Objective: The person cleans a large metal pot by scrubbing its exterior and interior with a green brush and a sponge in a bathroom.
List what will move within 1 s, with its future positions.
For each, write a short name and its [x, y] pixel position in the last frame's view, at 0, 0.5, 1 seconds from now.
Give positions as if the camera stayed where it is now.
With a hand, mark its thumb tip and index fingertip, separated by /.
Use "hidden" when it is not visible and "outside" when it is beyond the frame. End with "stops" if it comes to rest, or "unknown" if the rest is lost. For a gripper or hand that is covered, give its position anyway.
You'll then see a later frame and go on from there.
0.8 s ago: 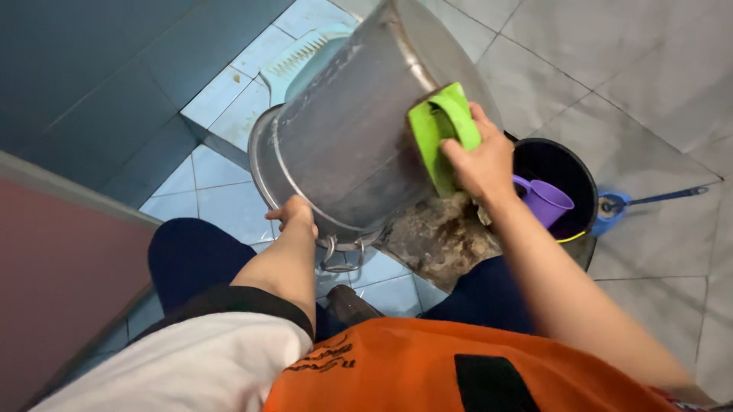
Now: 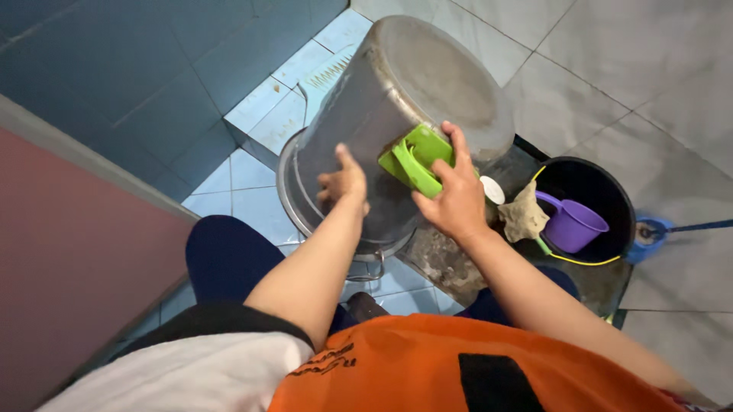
green scrub brush: [419, 159] [459, 151] [472, 125]
left hand: [340, 145]/[320, 180] [379, 126]/[307, 138] [367, 143]/[317, 128]
right hand: [418, 191]/[432, 175] [470, 147]/[466, 140] [488, 116]/[483, 118]

